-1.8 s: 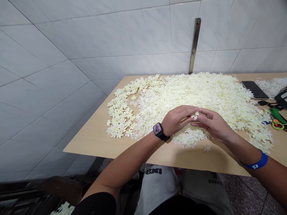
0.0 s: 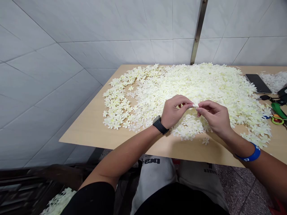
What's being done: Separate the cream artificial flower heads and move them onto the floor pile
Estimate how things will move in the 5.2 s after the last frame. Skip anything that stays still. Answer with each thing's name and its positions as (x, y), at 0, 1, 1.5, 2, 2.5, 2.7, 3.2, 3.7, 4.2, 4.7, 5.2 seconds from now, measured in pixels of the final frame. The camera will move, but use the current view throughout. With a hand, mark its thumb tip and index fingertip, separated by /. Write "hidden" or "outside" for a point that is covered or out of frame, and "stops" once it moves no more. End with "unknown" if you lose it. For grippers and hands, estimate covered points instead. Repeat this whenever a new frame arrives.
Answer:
left hand: (194, 104)/(193, 107) (194, 104)/(193, 107) (189, 100)/(186, 106) (195, 105)/(195, 105) (194, 105)/(194, 107) (193, 105)/(193, 108) (189, 100)/(186, 107) (194, 104)/(193, 107) (194, 104)/(193, 104) (196, 105)/(196, 106) (192, 101)/(189, 105)

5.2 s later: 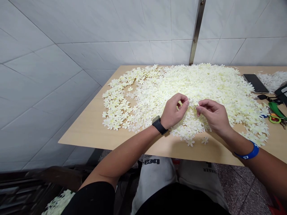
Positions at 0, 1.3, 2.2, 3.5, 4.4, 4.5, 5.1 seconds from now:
left hand: (191, 101)/(188, 105) (189, 104)/(195, 103) (190, 99)/(183, 103) (197, 105)/(193, 109) (197, 105)/(194, 107) (197, 105)/(194, 108) (194, 104)/(191, 108)

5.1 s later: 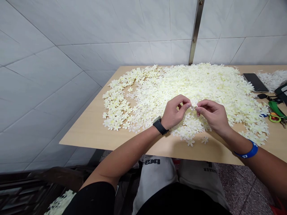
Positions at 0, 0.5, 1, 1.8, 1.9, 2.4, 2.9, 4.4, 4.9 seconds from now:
left hand: (193, 104)/(190, 108) (198, 108)/(196, 103) (191, 100)/(186, 103) (191, 102)/(191, 101) (195, 106)/(195, 106) (195, 107)/(195, 108) (197, 107)/(195, 108) (183, 97)/(184, 95) (196, 106)/(195, 105)

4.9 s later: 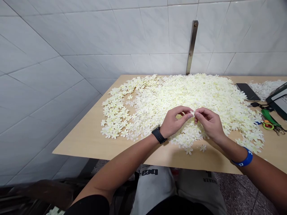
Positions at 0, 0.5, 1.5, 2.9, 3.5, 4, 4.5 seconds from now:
cream artificial flower head: (194, 113) (192, 116) (186, 112) (112, 127) hidden hidden hidden
cream artificial flower head: hidden hidden hidden hidden (117, 111) (252, 39) (228, 53)
left hand: (193, 115)/(192, 114) (190, 112)/(189, 117) (188, 107)/(191, 105) (114, 126)/(116, 124) (121, 110)/(120, 109) (246, 40)/(235, 56) (220, 73)/(240, 54)
right hand: (195, 113)/(194, 116) (194, 114)/(196, 121) (206, 105)/(206, 107) (196, 120)/(191, 120) (186, 101)/(182, 103) unknown

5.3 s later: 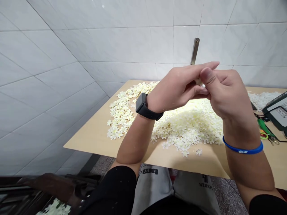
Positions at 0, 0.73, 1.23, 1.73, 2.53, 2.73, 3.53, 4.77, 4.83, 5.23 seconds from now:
cream artificial flower head: (201, 84) (203, 77) (205, 74) (203, 77) (200, 82) (199, 83) (200, 80) (199, 85) (199, 85) (201, 80)
left hand: (204, 89)/(224, 69) (201, 79)/(217, 71) (198, 81)/(214, 71) (194, 78)/(209, 66) (202, 81)/(207, 78) (201, 87)/(209, 73) (197, 80)/(203, 79) (204, 87)/(204, 88) (205, 91)/(205, 88) (203, 85)/(206, 79)
right hand: (202, 66)/(202, 98) (196, 73)/(191, 84) (192, 75)/(195, 88) (192, 73)/(194, 86) (202, 75)/(199, 90) (198, 75)/(199, 90) (200, 79)/(192, 89) (200, 72)/(199, 92) (198, 71)/(201, 92) (200, 76)/(195, 89)

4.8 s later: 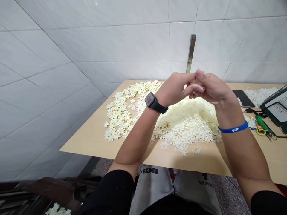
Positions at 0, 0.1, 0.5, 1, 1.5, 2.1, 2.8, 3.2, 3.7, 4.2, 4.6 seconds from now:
cream artificial flower head: (196, 83) (196, 83) (198, 78) (198, 78) (196, 80) (197, 76) (197, 72) (198, 68) (194, 66) (179, 63) (183, 72)
left hand: (201, 84)/(201, 85) (203, 89)/(202, 86) (200, 82)/(203, 76) (194, 81)/(202, 79) (193, 82)/(204, 79) (195, 87)/(197, 87) (196, 73)/(205, 68) (199, 73)/(206, 66) (197, 70)/(202, 61) (187, 65)/(186, 61) (189, 76)/(192, 70)
right hand: (196, 69)/(196, 89) (194, 68)/(198, 90) (196, 73)/(192, 87) (197, 70)/(193, 85) (194, 74)/(191, 88) (186, 76)/(192, 91) (194, 68)/(191, 83) (194, 67)/(192, 83) (196, 66)/(199, 70) (200, 73)/(203, 82) (195, 69)/(196, 82)

